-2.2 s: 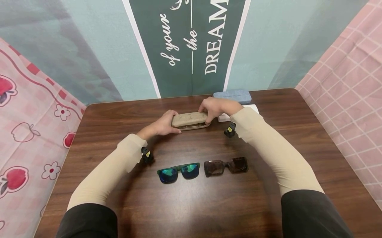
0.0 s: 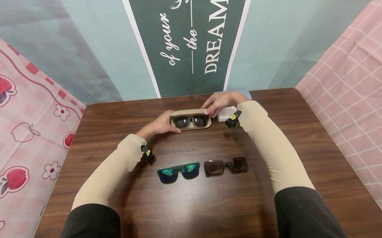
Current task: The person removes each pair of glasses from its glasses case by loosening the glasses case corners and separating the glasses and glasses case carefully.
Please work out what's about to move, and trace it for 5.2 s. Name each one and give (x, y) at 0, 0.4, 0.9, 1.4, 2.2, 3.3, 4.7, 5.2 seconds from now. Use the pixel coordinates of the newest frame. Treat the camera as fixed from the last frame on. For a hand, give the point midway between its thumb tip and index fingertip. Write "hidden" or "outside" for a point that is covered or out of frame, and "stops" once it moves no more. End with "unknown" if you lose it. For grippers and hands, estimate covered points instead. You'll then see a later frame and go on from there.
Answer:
right hand: (207, 112) (207, 111) (207, 111) (207, 109) (198, 115) (196, 119) stops

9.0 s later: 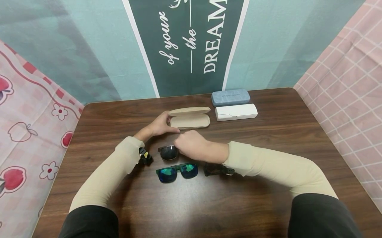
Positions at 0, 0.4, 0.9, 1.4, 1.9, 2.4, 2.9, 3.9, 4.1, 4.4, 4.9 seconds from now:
right hand: (183, 148) (180, 151) (180, 150) (180, 151) (181, 151) (180, 152) (178, 150) (175, 143) (173, 141) (172, 139) (175, 133)

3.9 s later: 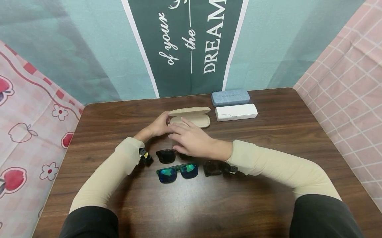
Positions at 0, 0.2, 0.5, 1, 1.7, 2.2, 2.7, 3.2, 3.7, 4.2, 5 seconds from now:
right hand: (174, 143) (173, 141) (172, 139) (175, 133) (183, 120) (188, 113) (191, 109) (195, 107) (198, 106) (201, 106) (203, 105)

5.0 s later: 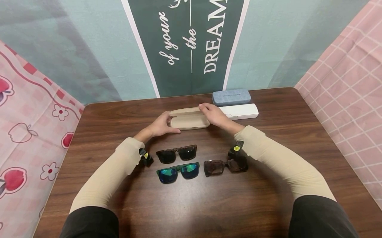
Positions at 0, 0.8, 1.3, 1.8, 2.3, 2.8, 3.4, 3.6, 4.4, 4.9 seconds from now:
right hand: (204, 104) (201, 109) (201, 111) (201, 113) (201, 114) (201, 115) (201, 116) (201, 117) (204, 122) (203, 122)

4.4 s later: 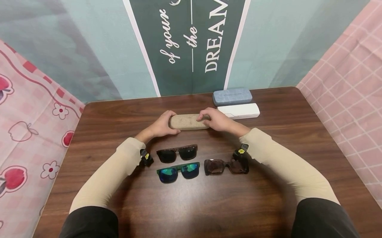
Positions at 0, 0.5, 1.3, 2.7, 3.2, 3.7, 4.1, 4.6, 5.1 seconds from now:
beige glasses case: (190, 122) (189, 122) (190, 122) (190, 122) (190, 122) (190, 121) (190, 116) (190, 109) (189, 101)
left hand: (181, 124) (181, 124) (182, 123) (183, 121) (183, 121) (183, 120) (182, 116) (181, 108) (181, 100)
right hand: (205, 121) (204, 121) (204, 117) (205, 120) (205, 120) (205, 119) (205, 114) (204, 106) (203, 98)

